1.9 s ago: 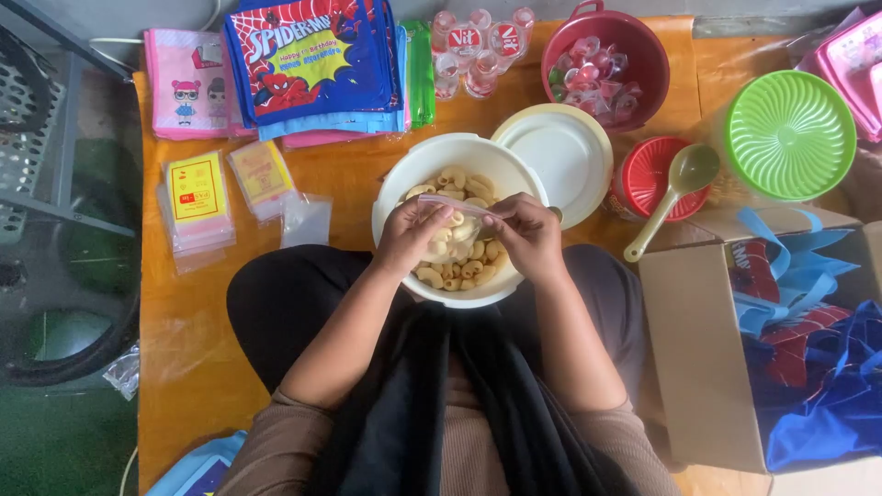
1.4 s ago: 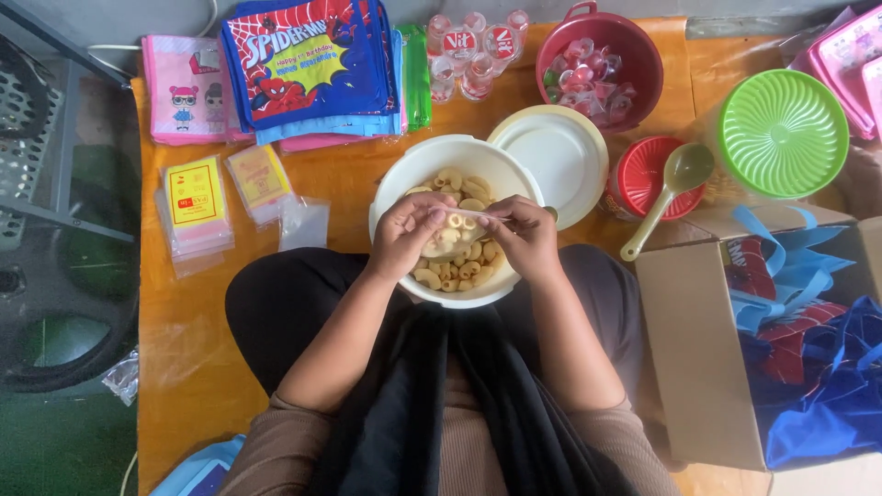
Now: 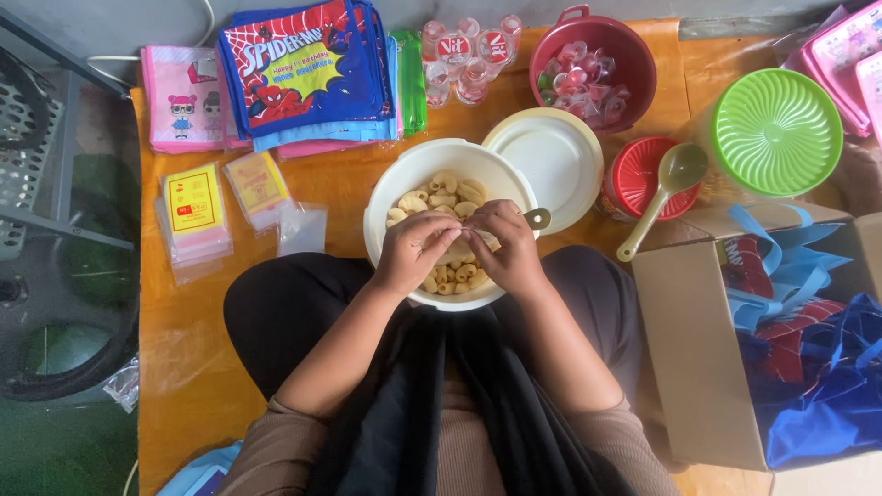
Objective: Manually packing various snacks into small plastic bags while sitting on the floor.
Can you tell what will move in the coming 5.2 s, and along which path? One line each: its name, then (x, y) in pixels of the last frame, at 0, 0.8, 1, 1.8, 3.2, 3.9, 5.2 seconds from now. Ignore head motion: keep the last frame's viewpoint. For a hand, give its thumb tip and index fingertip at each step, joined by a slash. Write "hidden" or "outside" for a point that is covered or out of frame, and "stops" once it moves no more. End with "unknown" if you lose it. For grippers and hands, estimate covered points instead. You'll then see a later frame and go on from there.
small clear bag of pale macaroni snacks: (458, 248) (439, 240) (437, 237) (465, 236) (335, 203) (331, 185) (336, 184)
round cream lid: (546, 168) (546, 168) (546, 168) (546, 168) (546, 168) (533, 169) (442, 220)
olive plastic spoon: (533, 219) (533, 219) (533, 219) (533, 219) (429, 216) (449, 228) hidden
left hand: (457, 229)/(463, 227) (424, 212)/(429, 213) (412, 208)/(417, 207) (450, 225)/(441, 193) (337, 190)/(301, 191) (333, 207)/(330, 204) (383, 216)/(361, 182)
right hand: (463, 229)/(466, 228) (457, 231)/(463, 228) (458, 231)/(464, 228) (493, 211)/(496, 225) (425, 241)/(422, 231) (560, 196)/(590, 215) (517, 197)/(517, 204)

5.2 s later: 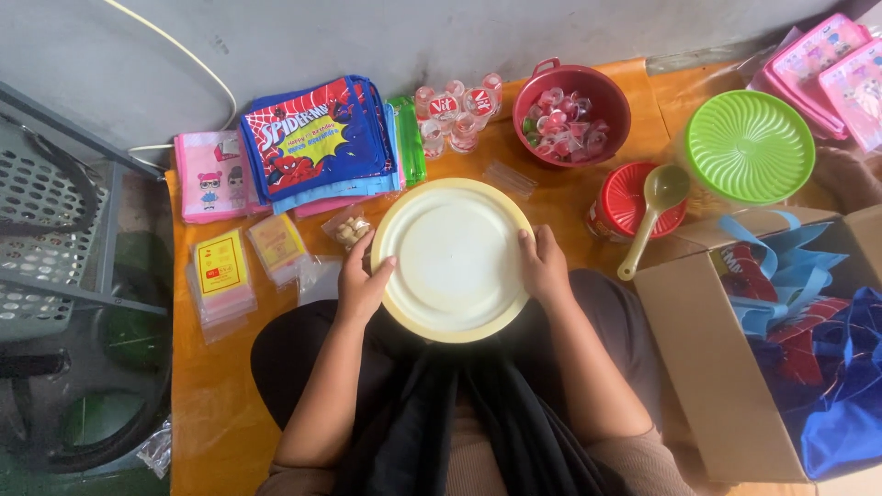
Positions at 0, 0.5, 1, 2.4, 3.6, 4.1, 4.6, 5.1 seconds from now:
tall cream plastic container: (453, 265) (453, 265) (453, 265) (450, 266) (723, 6) (690, 60) stops
round cream lid: (453, 259) (449, 271) (454, 274) (447, 258) outside (714, 18) stops
round green ribbed lid: (750, 146) (750, 146) (750, 146) (750, 146) (750, 146) (750, 146) (734, 147) (804, 111)
clear tub of orange snack sticks: (730, 160) (730, 160) (730, 160) (730, 160) hidden hidden (715, 172) (771, 138)
left hand: (397, 261)/(375, 232) (462, 278)/(447, 221) (470, 285)/(449, 224) (427, 319)/(409, 305) (265, 283)/(311, 262) (274, 266)/(317, 253) (278, 259)/(322, 249) (273, 280)/(312, 266)
right hand: (522, 231)/(522, 238) (499, 252)/(464, 212) (408, 183)/(428, 193) (430, 183)/(454, 183) (768, 28)/(758, 30) (703, 81)/(695, 85) (802, 167)/(794, 176) outside

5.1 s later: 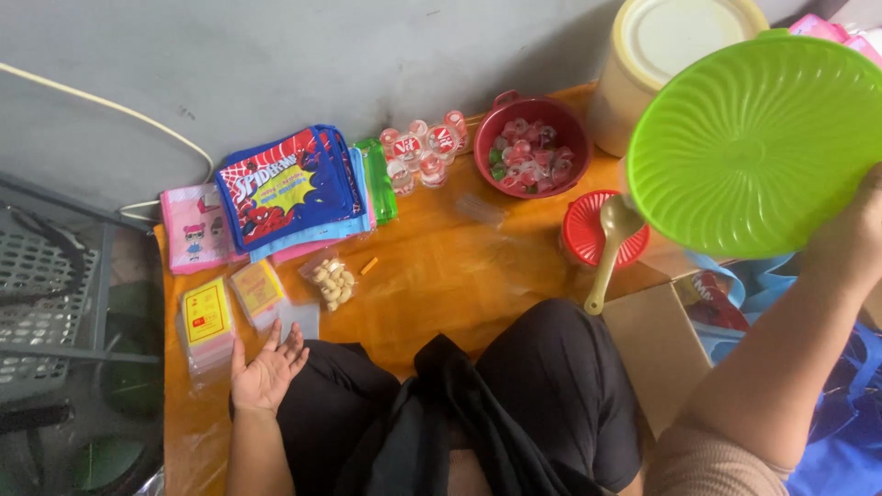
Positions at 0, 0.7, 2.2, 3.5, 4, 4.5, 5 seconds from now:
round green ribbed lid: (761, 146) (457, 274) (490, 276) (438, 292) (439, 291) (578, 246) (533, 252)
clear tub of orange snack sticks: (730, 172) (447, 287) stops
small clear zip bag: hidden hidden hidden hidden hidden (164, 404) (340, 331)
pack of zip bags with bright yellow label: (207, 324) (207, 324) (176, 324) (195, 324) (188, 331) (183, 345) (183, 345)
left hand: (240, 337)/(279, 321) (221, 359)/(256, 337) (169, 367)/(171, 363) (224, 356)/(214, 361) (212, 364)/(208, 372) (159, 427)/(165, 415) (335, 335)/(334, 327)
right hand: outside/(859, 152) (502, 251)/(506, 254) (538, 299)/(562, 296) (466, 284)/(475, 258) (384, 249)/(414, 228) (664, 241)/(659, 246) (567, 259)/(593, 245)

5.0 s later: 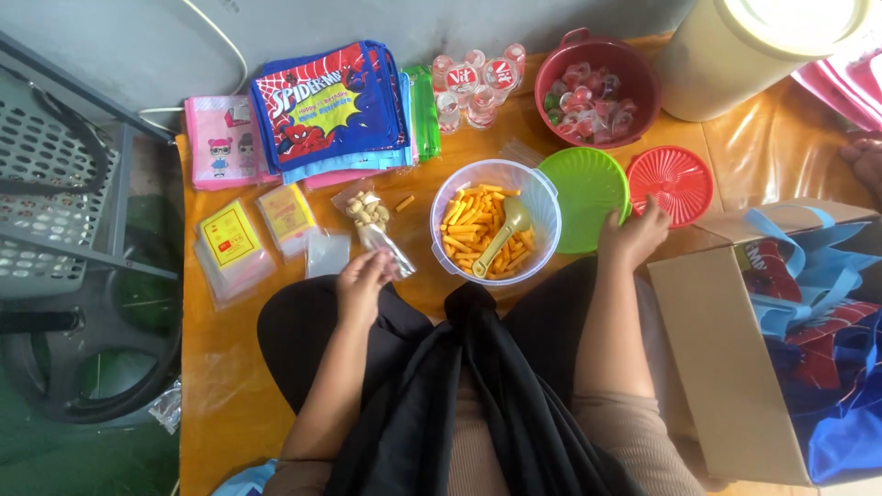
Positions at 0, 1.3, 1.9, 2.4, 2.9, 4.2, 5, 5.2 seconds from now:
clear tub of orange snack sticks: (495, 222) (495, 222) (495, 222) (495, 222) (495, 222) (470, 254) (469, 264) (469, 264)
olive plastic scoop spoon: (503, 231) (503, 231) (503, 231) (503, 231) (503, 231) (514, 246) (518, 252) (511, 266)
small clear zip bag: (386, 252) (444, 281) (429, 318) (423, 347) (420, 332) (405, 311) (411, 320) (408, 319)
left hand: (382, 255)/(380, 248) (463, 325)/(439, 255) (446, 337)/(451, 287) (431, 391)/(434, 333) (430, 365)/(434, 324) (423, 316)/(423, 276) (428, 340)/(426, 294) (425, 337)/(422, 293)
right hand: (615, 210)/(647, 196) (461, 282)/(460, 275) (439, 341)/(439, 336) (417, 385)/(425, 376) (430, 383)/(428, 365) (553, 249)/(545, 241) (559, 254)/(551, 248) (559, 255)/(550, 251)

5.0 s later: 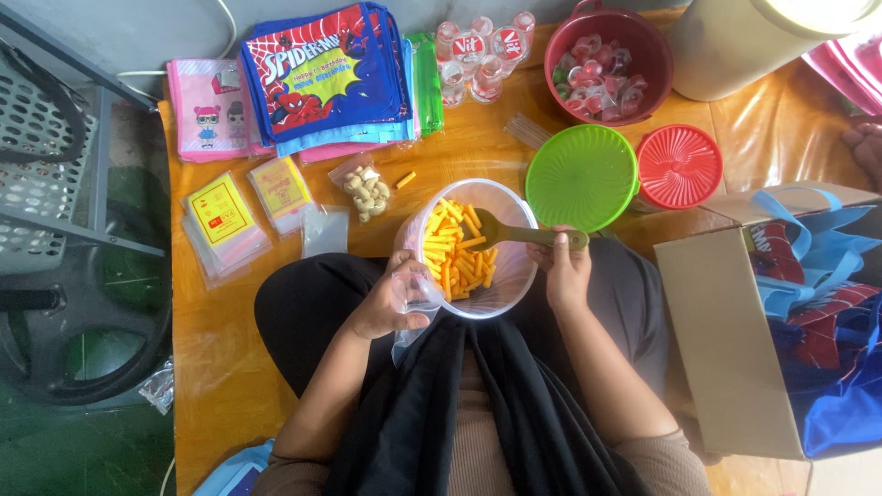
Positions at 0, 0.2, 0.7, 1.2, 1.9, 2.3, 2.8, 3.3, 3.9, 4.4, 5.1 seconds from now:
clear tub of orange snack sticks: (474, 248) (474, 247) (476, 251) (482, 251) (460, 237) (460, 237) (460, 237) (460, 237) (460, 237) (460, 237) (486, 256)
olive plastic scoop spoon: (524, 234) (516, 249) (507, 243) (510, 247) (518, 244) (551, 235) (580, 239) (518, 251) (511, 245) (482, 230) (528, 255)
small clear zip bag: (415, 306) (411, 305) (401, 305) (417, 307) (390, 295) (396, 259) (459, 231) (454, 232) (442, 238) (378, 285) (425, 302)
left hand: (432, 327)/(429, 279) (429, 324)/(425, 278) (417, 321)/(417, 279) (430, 329)/(433, 283) (406, 291)/(405, 256) (432, 276)/(398, 230) (490, 254)/(463, 203) (476, 254)/(450, 205) (466, 250)/(437, 214) (406, 273)/(385, 229) (448, 307)/(437, 267)
right hand: (565, 236)/(558, 229) (566, 237)/(556, 233) (561, 238)/(552, 231) (549, 252)/(543, 244) (575, 245)/(566, 238) (624, 242)/(618, 235) (662, 257)/(653, 248) (533, 289)/(530, 272) (542, 301)/(539, 283) (488, 257)/(484, 246) (575, 263)/(567, 256)

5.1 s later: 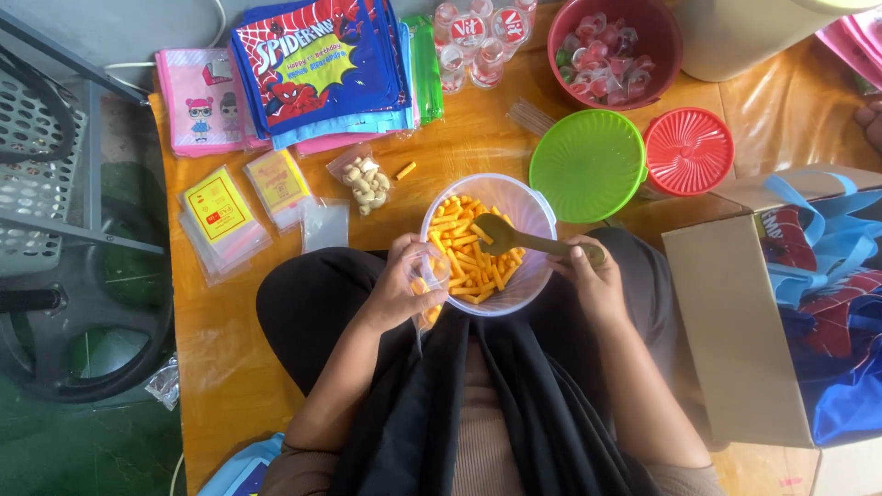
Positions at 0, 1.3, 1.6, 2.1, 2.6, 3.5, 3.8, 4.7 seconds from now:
clear tub of orange snack sticks: (487, 244) (502, 249) (506, 250) (507, 251) (509, 255) (508, 253) (509, 255) (516, 250)
olive plastic scoop spoon: (531, 241) (538, 239) (518, 251) (513, 253) (508, 261) (506, 259) (507, 262) (511, 267)
left hand: (450, 296)/(438, 256) (449, 310)/(448, 255) (454, 317)/(456, 263) (444, 315)/(449, 256) (431, 314)/(440, 264) (428, 313)/(439, 259) (428, 313)/(441, 263) (429, 309)/(446, 259)
right hand: (579, 248)/(570, 241) (595, 249)/(587, 240) (564, 251)/(557, 246) (558, 254)/(552, 250) (562, 256)/(552, 251) (553, 256)/(546, 251) (561, 259)/(553, 255) (555, 265)/(547, 260)

